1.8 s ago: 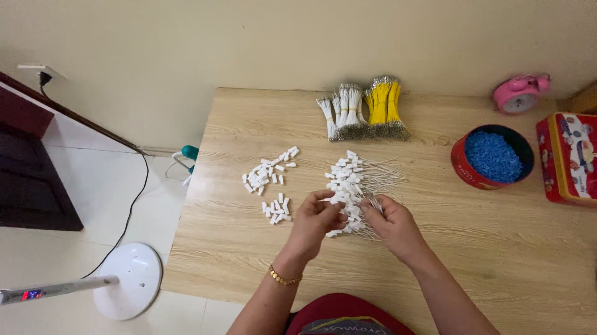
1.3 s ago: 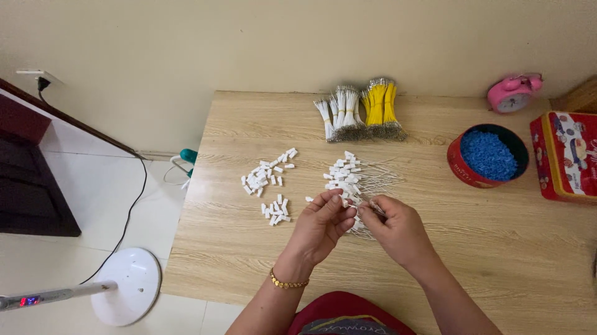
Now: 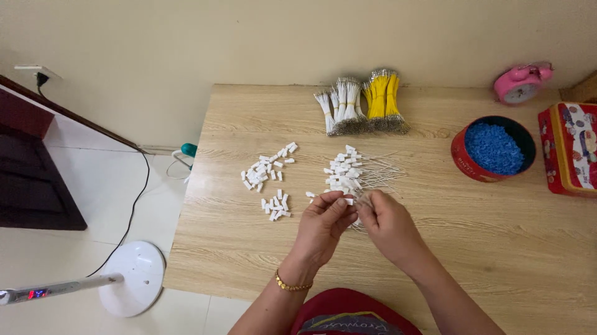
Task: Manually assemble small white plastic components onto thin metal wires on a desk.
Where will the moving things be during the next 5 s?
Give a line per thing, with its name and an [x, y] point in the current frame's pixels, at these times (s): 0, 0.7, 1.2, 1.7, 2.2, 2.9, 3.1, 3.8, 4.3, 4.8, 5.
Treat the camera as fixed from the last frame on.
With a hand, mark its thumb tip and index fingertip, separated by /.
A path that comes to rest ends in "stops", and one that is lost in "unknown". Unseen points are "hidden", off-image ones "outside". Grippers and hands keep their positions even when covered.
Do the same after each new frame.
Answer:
small bunch of thin white wires: [366, 201] [364, 209] [380, 199] [378, 200] [379, 198] [373, 200] [369, 201] [364, 209] [382, 187] [376, 201] [375, 198]
small white plastic connector: hidden hidden [295, 184] [351, 195] [353, 196] [350, 198] [351, 202] hidden hidden hidden hidden
small white plastic connector: hidden hidden hidden hidden hidden hidden hidden hidden [323, 194] [350, 196] [348, 195]
left hand: [342, 201]/[340, 193] [284, 195]/[273, 194] [299, 186]/[295, 182] [347, 197]/[350, 197] [347, 193]/[353, 195] [343, 197]/[346, 195] [345, 199]/[346, 199] [298, 210]/[289, 205] [320, 199]/[321, 191] [348, 198]/[350, 197] [347, 198]/[350, 192]
right hand: [358, 207]/[362, 210] [367, 212]/[363, 216] [366, 205]/[368, 205] [366, 209]/[365, 203] [367, 205]/[366, 203] [363, 209]/[360, 212] [361, 209]/[364, 215] [364, 215]/[367, 220] [376, 190]/[374, 188] [361, 209]/[362, 202] [360, 204]/[359, 200]

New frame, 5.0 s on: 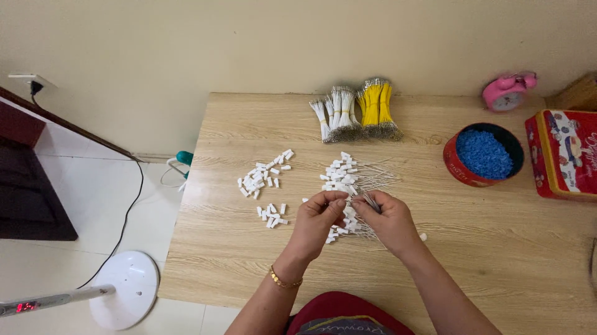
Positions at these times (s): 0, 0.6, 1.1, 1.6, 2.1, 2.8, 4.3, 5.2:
small white plastic connector: [344, 198] [340, 203] [339, 202] [341, 205] [348, 211] hidden hidden hidden
small white plastic connector: hidden hidden hidden hidden hidden [296, 199] [342, 199] [345, 203]
left hand: [343, 201]/[346, 195] [339, 208]/[341, 192] [336, 207]/[339, 197] [338, 209]/[341, 199] [342, 217]/[345, 207] [296, 205]/[296, 198] [332, 197]/[335, 192] [336, 199]/[336, 202]
right hand: [356, 207]/[355, 203] [361, 208]/[362, 216] [363, 211]/[364, 217] [358, 211]/[356, 215] [370, 212]/[366, 216] [365, 207]/[361, 204] [360, 214]/[359, 210] [362, 212]/[358, 212]

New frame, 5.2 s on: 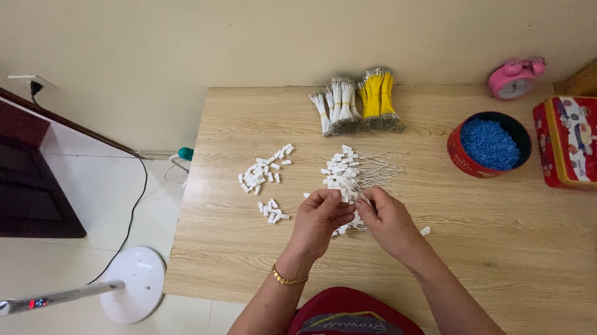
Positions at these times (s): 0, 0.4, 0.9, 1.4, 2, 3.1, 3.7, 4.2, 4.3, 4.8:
small bunch of thin white wires: [366, 199] [362, 203] [455, 184] [420, 178] [381, 199] [390, 211] [419, 212] [364, 188] [362, 189] [348, 209]
wire with white plastic connector: [425, 231] [425, 231] [424, 225] [392, 221] hidden hidden hidden hidden hidden hidden
small white plastic connector: hidden hidden hidden hidden hidden hidden hidden [303, 201] [306, 191] [340, 177]
left hand: [336, 193]/[336, 196] [342, 199]/[340, 203] [338, 188]/[336, 189] [397, 233]/[386, 220] [345, 184]/[344, 165] [312, 184]/[320, 181] [283, 224]/[283, 215] [305, 205]/[305, 198] [305, 194]/[308, 187] [337, 178]/[343, 172]
right hand: [362, 206]/[359, 206] [360, 207]/[357, 212] [444, 182]/[439, 183] [406, 197]/[407, 171] [381, 206]/[371, 200] [390, 215]/[388, 205] [419, 218]/[425, 220] [364, 194]/[357, 194] [364, 196]/[354, 195] [356, 221]/[350, 218]

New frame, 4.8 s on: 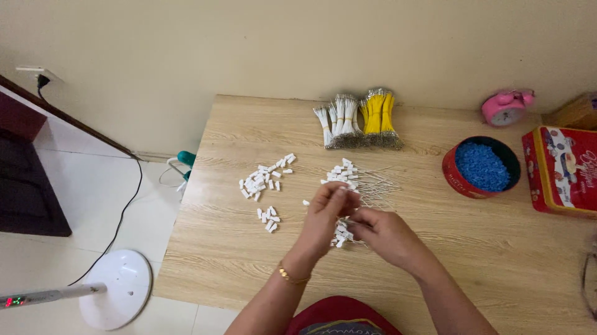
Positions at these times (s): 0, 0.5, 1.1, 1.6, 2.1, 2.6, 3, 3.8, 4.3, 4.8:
small bunch of thin white wires: [349, 221] [360, 214] [365, 208] [365, 210] [370, 215] [369, 215] [369, 216] [363, 215] [357, 222] [353, 214]
small white plastic connector: [343, 189] [337, 215] [346, 212] [339, 208] [339, 208] [340, 210] [340, 211] [343, 215] [346, 221] hidden
left hand: [341, 190]/[346, 185] [348, 215]/[349, 212] [348, 211]/[351, 214] [332, 206]/[337, 198] [335, 211]/[338, 197] [333, 211]/[339, 197] [333, 211]/[340, 198] [337, 215]/[342, 203] [339, 221]/[343, 210] [276, 215]/[262, 211]
right hand: [356, 233]/[350, 229] [358, 221]/[360, 217] [358, 217]/[358, 215] [362, 219]/[358, 218] [362, 222]/[359, 221] [359, 223]/[361, 221] [360, 225]/[359, 221] [358, 224]/[357, 222] [357, 229]/[356, 227] [358, 221]/[351, 220]

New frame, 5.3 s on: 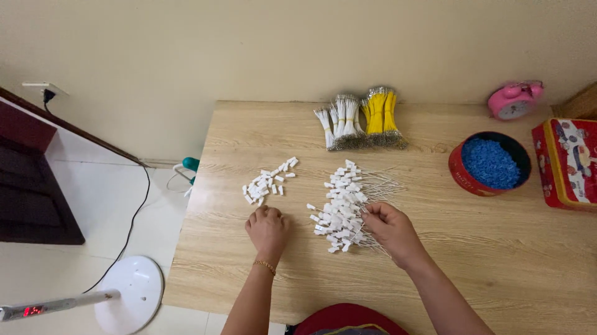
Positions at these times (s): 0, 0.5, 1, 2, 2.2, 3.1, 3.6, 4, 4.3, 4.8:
small bunch of thin white wires: [367, 211] [362, 213] [363, 213] [371, 212] [375, 212] [369, 220] [361, 230] [360, 242] [357, 244] [364, 226]
small white plastic connector: hidden hidden [335, 209] [345, 215] [345, 216] [348, 222] [342, 232] [346, 247] [343, 250] hidden
left hand: [285, 220]/[279, 217] [289, 220]/[283, 222] [335, 213]/[335, 205] [346, 219]/[348, 220] [345, 219]/[347, 219] [347, 228]/[351, 213] [345, 237]/[346, 217] [348, 252]/[351, 235] [346, 254]/[345, 237] [300, 234]/[294, 223]
right hand: [363, 218]/[363, 214] [362, 213]/[358, 217] [357, 223]/[358, 219] [359, 219]/[357, 213] [360, 223]/[358, 215] [360, 229]/[361, 225] [357, 241]/[356, 240] [358, 250]/[365, 256] [354, 252]/[364, 260] [364, 231]/[362, 233]

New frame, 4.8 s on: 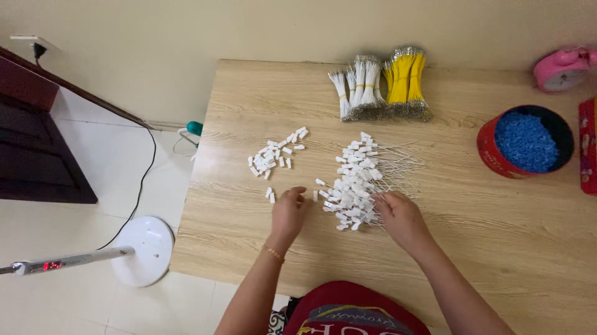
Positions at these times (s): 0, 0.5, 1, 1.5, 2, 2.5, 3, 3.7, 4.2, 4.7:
small bunch of thin white wires: [379, 198] [382, 182] [391, 189] [390, 194] [391, 195] [380, 197] [367, 193] [373, 190] [374, 190] [387, 197]
small white plastic connector: [315, 195] [315, 190] [327, 181] [360, 203] [365, 206] [366, 205] hidden hidden hidden hidden
small white plastic connector: hidden hidden hidden hidden hidden hidden hidden [333, 178] [362, 190] [354, 184]
left hand: [310, 203]/[305, 192] [321, 198]/[312, 187] [327, 184]/[323, 174] [354, 196]/[353, 184] [355, 197]/[354, 184] [355, 198]/[356, 187] [333, 197]/[328, 179] [329, 182]/[331, 176] [360, 192]/[362, 192] [341, 182]/[352, 172]
right hand: [379, 203]/[376, 205] [383, 190]/[377, 178] [378, 197]/[376, 188] [378, 196]/[375, 196] [377, 200]/[376, 200] [373, 203]/[369, 203] [367, 200]/[364, 201] [369, 197]/[369, 194] [369, 198]/[367, 195] [373, 204]/[374, 198]

